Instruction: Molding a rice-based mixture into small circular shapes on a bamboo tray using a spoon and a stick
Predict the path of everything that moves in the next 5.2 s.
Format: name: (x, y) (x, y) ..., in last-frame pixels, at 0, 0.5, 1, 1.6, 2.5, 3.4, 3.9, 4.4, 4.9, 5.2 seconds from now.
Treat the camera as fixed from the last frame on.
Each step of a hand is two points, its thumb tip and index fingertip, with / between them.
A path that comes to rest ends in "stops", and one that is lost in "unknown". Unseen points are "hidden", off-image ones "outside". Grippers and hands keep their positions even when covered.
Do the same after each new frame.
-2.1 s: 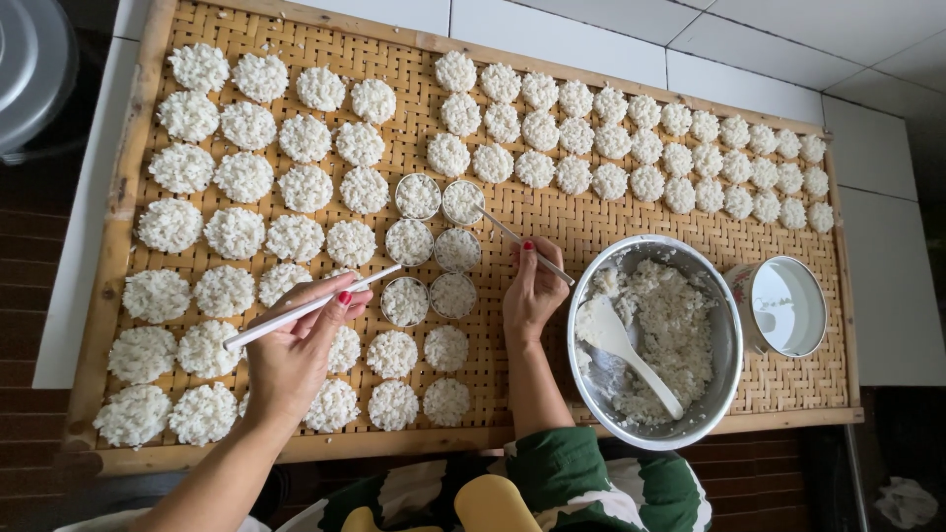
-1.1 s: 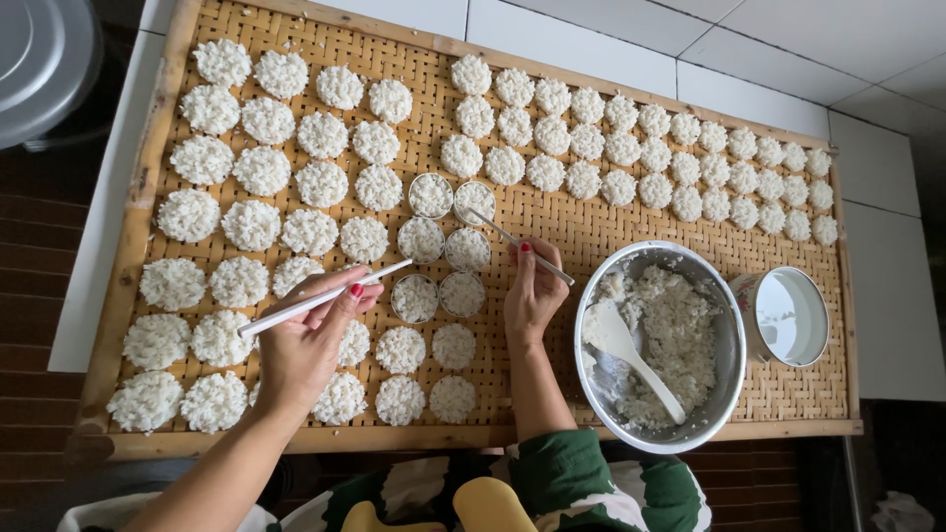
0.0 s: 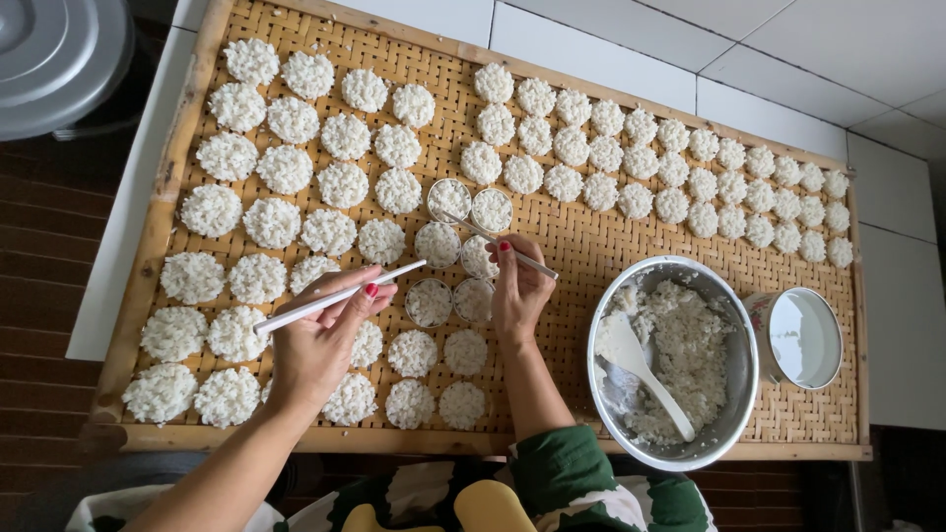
white chopstick: (340, 296) (339, 295) (338, 295) (338, 296) (336, 295) (539, 381) (582, 373) (620, 381) (543, 445) (435, 432)
white chopstick: (500, 242) (513, 232) (509, 223) (517, 239) (505, 240) (777, 392) (789, 395) (827, 417) (768, 461) (736, 484)
steel bowl of rice: (673, 364) (673, 364) (673, 364) (673, 364) (673, 364) (673, 364) (657, 359) (684, 355) (688, 340) (688, 340)
tin can of water: (798, 337) (798, 337) (798, 337) (798, 337) (798, 337) (798, 337) (790, 347) (820, 358) (802, 329) (802, 329)
woven bamboo tray: (517, 267) (517, 267) (517, 267) (517, 267) (517, 267) (517, 267) (517, 267) (517, 267) (517, 267) (452, 259)
left hand: (379, 294)/(385, 267) (376, 292)/(381, 267) (377, 293)/(382, 268) (375, 293)/(380, 266) (371, 288)/(378, 263) (563, 402)/(542, 400) (591, 399)/(569, 394) (629, 403)/(616, 399) (539, 456)/(535, 445) (434, 413)/(439, 412)
right hand: (505, 237)/(495, 238) (521, 227)/(511, 224) (514, 218)/(505, 217) (525, 237)/(514, 232) (508, 237)/(497, 231) (803, 377)/(788, 388) (791, 382)/(778, 377) (823, 404)/(820, 398) (848, 432)/(822, 437) (750, 448)/(744, 454)

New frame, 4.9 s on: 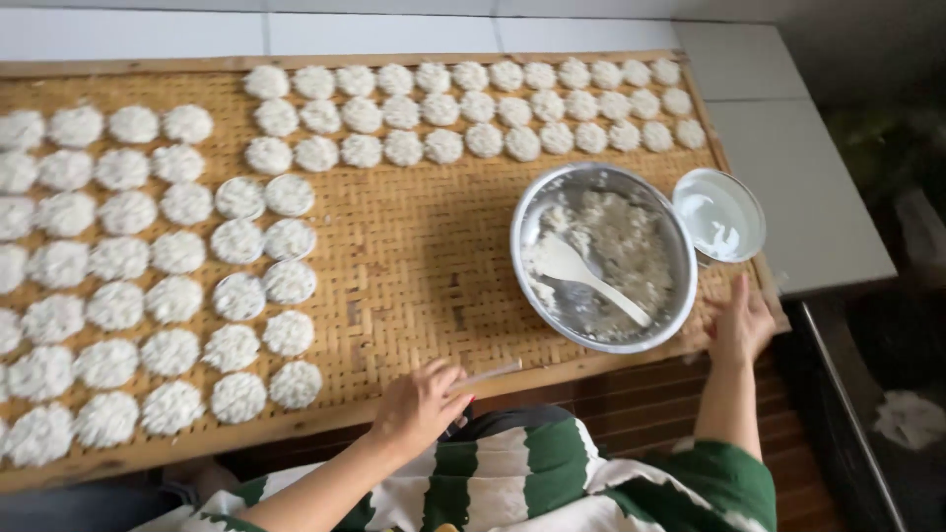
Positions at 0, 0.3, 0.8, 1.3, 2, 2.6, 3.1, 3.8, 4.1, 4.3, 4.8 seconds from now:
white chopstick: (466, 381) (365, 407) (366, 403) (350, 410) (336, 419) (187, 381) outside outside outside outside (7, 373)
white chopstick: (698, 333) (682, 366) (680, 345) (675, 348) (690, 319) (162, 377) outside outside outside outside outside
ring mold: (239, 297) (239, 297) (239, 297) (239, 297) (239, 297) (239, 297) (239, 297) (165, 317) (155, 316) (153, 315) (289, 375)
woven bamboo tray: (333, 239) (323, 239) (327, 234) (320, 235) (307, 243) (281, 250) stops
left hand: (465, 392)/(458, 384) (359, 391)/(363, 387) (356, 387)/(358, 382) (338, 391)/(343, 382) (326, 405)/(329, 396) (181, 370)/(217, 373) outside outside outside outside outside
right hand: (744, 276)/(730, 291) (681, 328)/(680, 337) (674, 313)/(672, 319) (664, 323)/(662, 331) (696, 341)/(677, 324) (240, 403)/(229, 386) (204, 330)/(150, 287) (209, 329)/(160, 286) (197, 335)/(147, 293) (187, 329)/(138, 290) (294, 400)/(277, 354)

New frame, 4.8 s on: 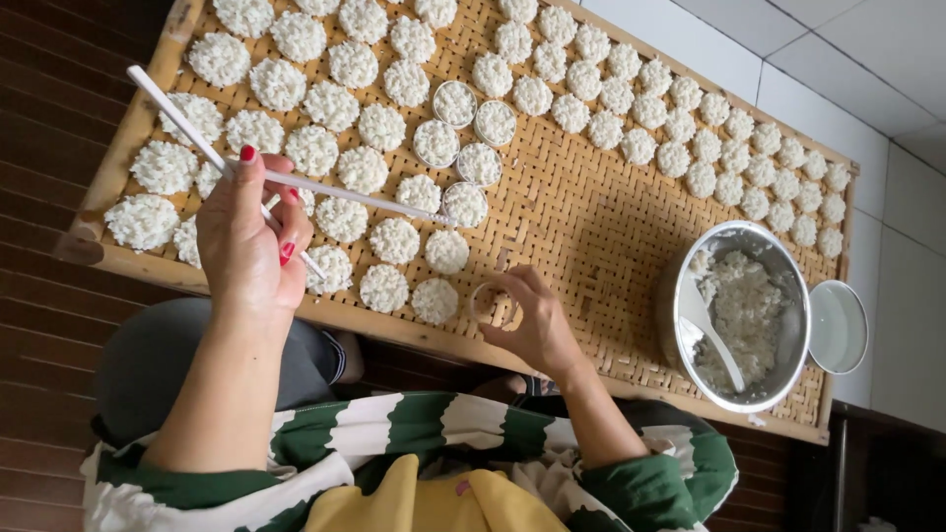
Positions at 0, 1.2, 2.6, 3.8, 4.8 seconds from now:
white chopstick: (343, 194) (352, 194) (355, 198) (388, 217) (414, 227)
white chopstick: (228, 173) (243, 176) (242, 176) (291, 192) (333, 202)
ring mold: (464, 204) (467, 205) (473, 201) (528, 327) (533, 331)
left hand: (240, 155)/(279, 167) (252, 154)/(291, 167) (256, 157)/(292, 169) (305, 174)/(337, 189) (344, 185)/(372, 197)
right hand: (479, 328)/(486, 281) (482, 222)/(457, 179) (476, 216)/(458, 169) (516, 351)/(533, 304) (503, 349)/(513, 316)

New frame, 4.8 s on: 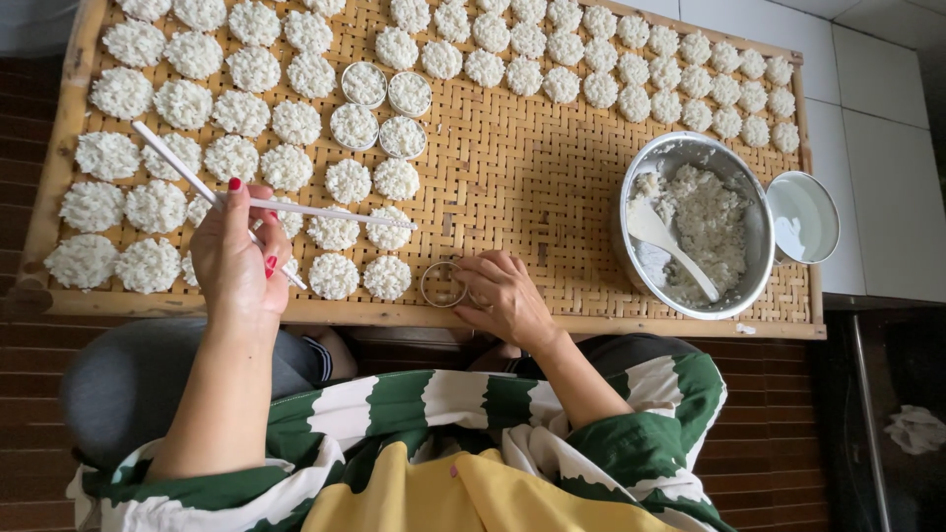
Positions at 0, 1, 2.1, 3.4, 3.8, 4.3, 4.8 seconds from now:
white chopstick: (315, 211) (326, 212) (560, 278) (564, 282) (563, 283) (562, 288) (377, 296)
white chopstick: (220, 205) (230, 202) (558, 275) (561, 280) (561, 281) (558, 290) (373, 300)
steel bowl of rice: (695, 225) (695, 225) (658, 231) (667, 228) (668, 229) (676, 228) (678, 228)
white rice paddle: (668, 245) (668, 245) (703, 258) (651, 284) (652, 291) (672, 279) (626, 265)
left hand: (226, 186)/(261, 192) (243, 179)/(269, 195) (591, 258)/(582, 253) (588, 259)/(570, 229) (589, 260)/(570, 229) (594, 262)/(574, 237) (397, 257)/(407, 243)
right hand: (453, 311)/(454, 277) (481, 308)/(483, 254) (722, 282)/(718, 258) (681, 303)/(671, 281) (690, 317)/(679, 291) (703, 310)/(696, 285) (660, 300)/(657, 275)

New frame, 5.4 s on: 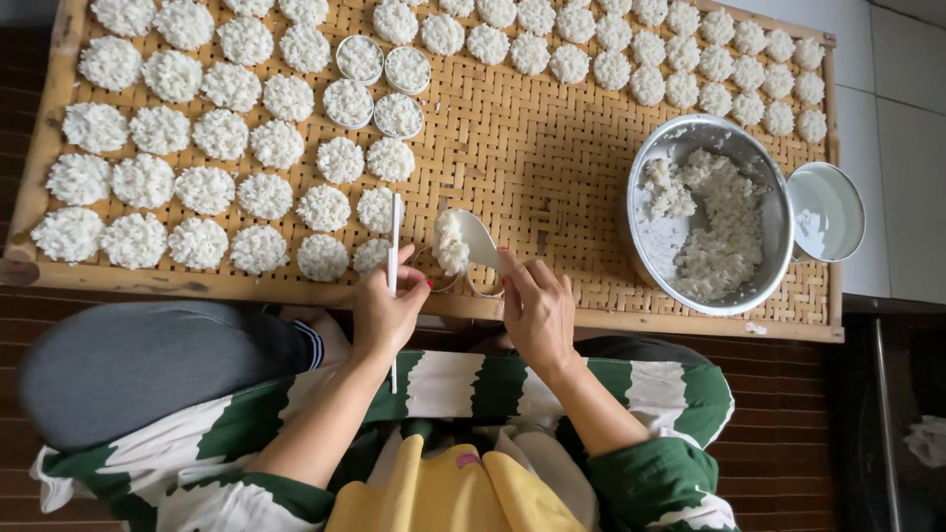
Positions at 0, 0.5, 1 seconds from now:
right hand: (510, 278)/(499, 250) (519, 281)/(497, 254) (528, 296)/(513, 272)

